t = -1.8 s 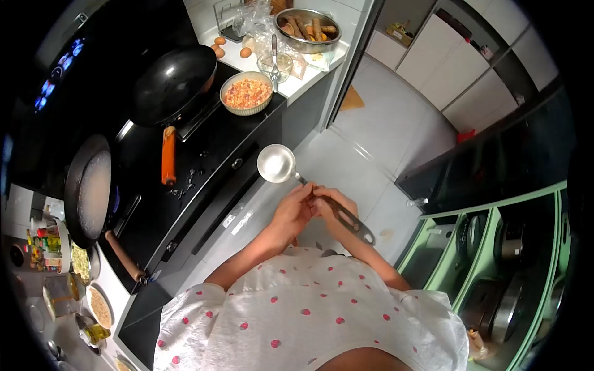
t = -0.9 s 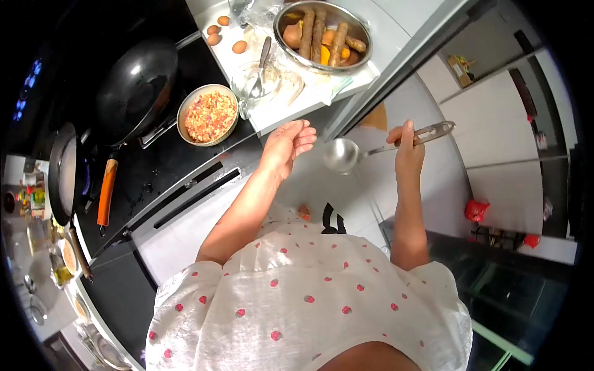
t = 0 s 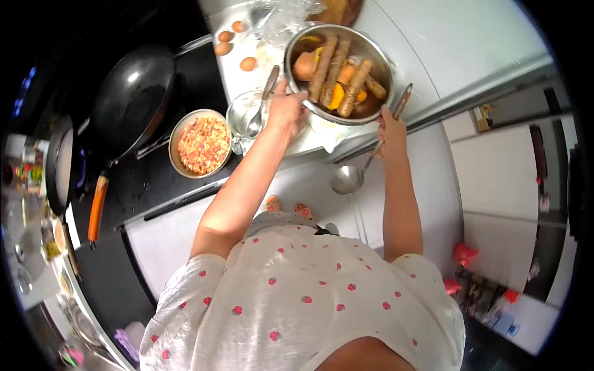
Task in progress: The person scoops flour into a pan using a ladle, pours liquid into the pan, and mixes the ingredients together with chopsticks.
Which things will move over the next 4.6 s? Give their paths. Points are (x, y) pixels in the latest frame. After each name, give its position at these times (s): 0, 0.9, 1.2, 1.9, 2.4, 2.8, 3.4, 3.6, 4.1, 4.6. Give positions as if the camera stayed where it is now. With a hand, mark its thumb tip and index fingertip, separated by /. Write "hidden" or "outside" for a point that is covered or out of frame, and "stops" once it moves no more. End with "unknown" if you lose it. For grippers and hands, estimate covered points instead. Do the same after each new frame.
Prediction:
steel ladle: (370, 159) (389, 160) (354, 157) (222, 220) (199, 219) (193, 232) (243, 211) (310, 206) (370, 147) (381, 142)
steel bowl of yams and pumpkin: (339, 74) (316, 76) (234, 87) (132, 225) (147, 240) (119, 228) (115, 200) stops
printed flour bag: (320, 128) (320, 128) (320, 128) (320, 128) (320, 128) (320, 128) (320, 128) (320, 128) (320, 128) (319, 100)
left hand: (307, 94)/(293, 78) (282, 118)/(254, 90) (192, 155)/(157, 122) (140, 286)/(119, 271) (158, 284)/(145, 277) (126, 263)/(119, 259) (141, 243)/(146, 244) (178, 212)/(180, 209) (295, 70)/(287, 62) (299, 52)/(288, 51)
right hand: (384, 108)/(379, 117) (382, 107)/(382, 109) (326, 88)/(332, 96) (172, 192)/(185, 192) (171, 219)/(181, 215) (139, 214)/(148, 211) (213, 183)/(217, 177) (290, 154)/(288, 154) (355, 118)/(351, 117) (368, 113)/(364, 112)

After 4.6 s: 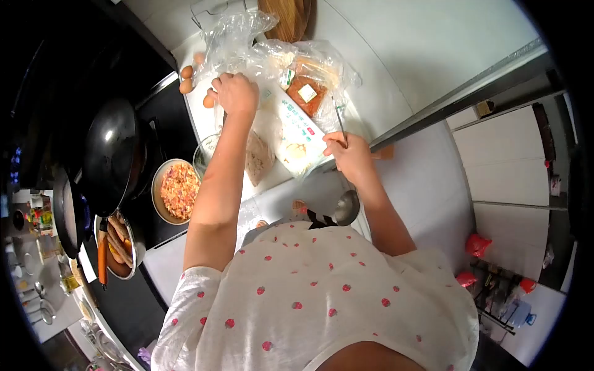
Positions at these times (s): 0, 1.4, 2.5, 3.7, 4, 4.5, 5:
steel ladle: (348, 172) (336, 150) (337, 146) (338, 150) (336, 147) (329, 155) (324, 154)
printed flour bag: (288, 125) (279, 121) (284, 126) (283, 125) (283, 124) (273, 118) (273, 118)
clear plastic grocery bag: (320, 72) (320, 72) (320, 72) (320, 72) (320, 72) (320, 72) (307, 68)
left hand: (251, 83)/(240, 84) (230, 85)/(226, 86) (266, 76)/(264, 75) (262, 82)/(262, 80) (262, 79)/(264, 76) (246, 48)/(229, 52) (285, 81)/(284, 79)
right hand: (329, 142)/(326, 140) (309, 116)/(309, 118) (310, 121)/(308, 113) (312, 122)/(310, 113) (312, 121)/(309, 113) (305, 124)/(305, 113) (305, 117)/(306, 105)

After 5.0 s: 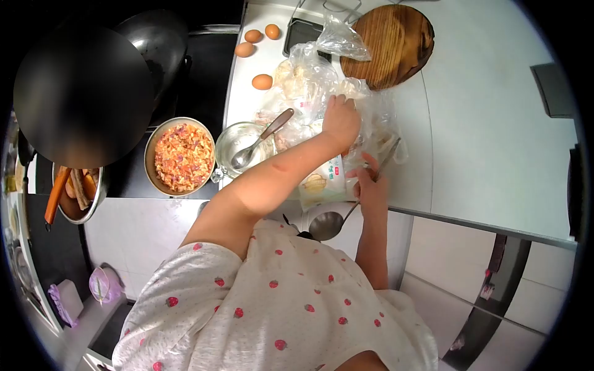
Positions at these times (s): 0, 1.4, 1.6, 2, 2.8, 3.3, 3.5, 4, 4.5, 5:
steel ladle: (354, 207) (376, 178) (375, 173) (338, 117) (323, 79) (333, 74) (334, 72) (319, 62) (339, 53) (344, 56)
clear plastic grocery bag: (367, 116) (363, 110) (367, 94) (385, 83) (390, 92) stops
left hand: (350, 120)/(348, 116) (347, 151)/(350, 139) (339, 121)/(349, 112) (295, 68)/(281, 63) (277, 61)/(276, 57) (288, 80)/(287, 80) (286, 80)/(285, 79) (302, 95)/(304, 93) (311, 90)/(313, 90) (296, 92)/(296, 90)
right hand: (357, 169)/(360, 157) (387, 118)/(376, 112) (382, 111)/(370, 105) (321, 58)/(317, 53) (318, 80)/(315, 78) (324, 89)/(328, 89) (327, 83)/(325, 83) (309, 76)/(318, 73) (339, 61)/(339, 61) (345, 66)/(342, 64)

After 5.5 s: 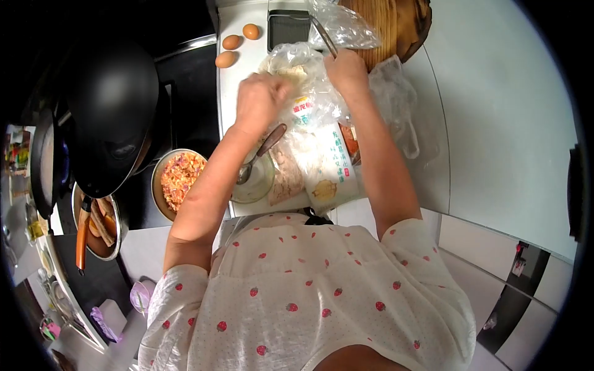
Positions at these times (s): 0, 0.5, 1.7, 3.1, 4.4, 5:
steel ladle: (333, 53) (398, 146) (333, 108) (304, 98) (329, 80) (338, 79)
printed flour bag: (316, 137) (309, 117) (316, 135) (309, 146) (316, 139) (317, 138)
left hand: (288, 91)/(285, 87) (269, 73)/(261, 64) (266, 67)/(263, 58) (264, 67)/(265, 72) (265, 68)/(263, 69) (269, 77)/(264, 58)
right hand: (330, 59)/(333, 60) (493, 88)/(455, 104) (344, 135)/(340, 124) (304, 115)/(301, 106) (344, 69)/(339, 76) (374, 70)/(364, 76)

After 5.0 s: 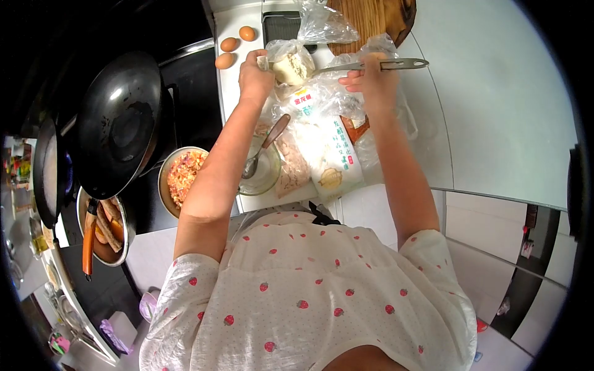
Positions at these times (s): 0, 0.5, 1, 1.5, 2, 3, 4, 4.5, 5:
steel ladle: (334, 68) (340, 64) (351, 78) (393, 104) (416, 169) (412, 185) (301, 270) (149, 365) (102, 355)
printed flour bag: (318, 132) (318, 133) (325, 147) stops
left hand: (268, 73)/(263, 55) (269, 75)/(264, 57) (257, 75)/(254, 58) (248, 125)/(254, 114) (305, 161)/(295, 142) (271, 162)/(269, 150) (237, 246)/(237, 238) (168, 331)/(167, 326) (137, 345)/(135, 341)
right hand: (367, 56)/(358, 63) (375, 52)/(368, 53) (397, 71)/(390, 73) (453, 110)/(445, 106) (467, 168)/(459, 166) (459, 183)/(448, 178) (387, 248)/(371, 247) (132, 359)/(139, 360) (88, 348)/(90, 347)

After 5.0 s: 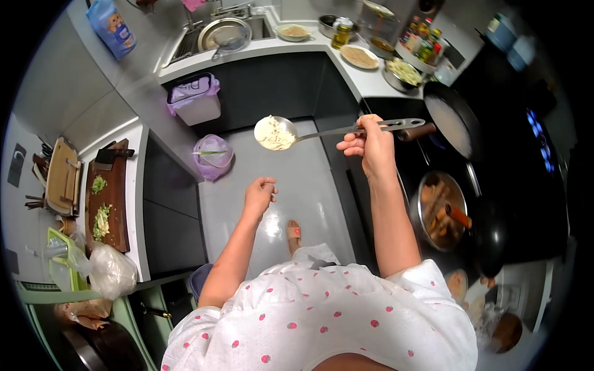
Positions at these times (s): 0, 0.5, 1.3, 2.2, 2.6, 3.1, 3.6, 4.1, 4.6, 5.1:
steel ladle: (325, 133) (284, 43) (232, 21) (235, 17) (242, 10) (241, 15) (187, 59) (121, 136) (102, 167) (82, 175)
left hand: (271, 186)/(274, 182) (228, 103)/(230, 103) (211, 44)/(216, 50) (219, 42)/(222, 49) (218, 41)/(222, 47) (197, 51)/(199, 53) (157, 114)/(159, 114) (111, 262)/(108, 269) (107, 255)/(102, 252) (99, 270)/(89, 274)
right hand: (364, 120)/(357, 123) (308, 29)/(304, 33) (237, 23)/(235, 19) (239, 27)/(235, 21) (253, 7)/(251, 11) (252, 8)/(253, 11) (205, 33)/(206, 39) (126, 98)/(129, 106) (100, 128)/(104, 137) (79, 135)/(82, 143)

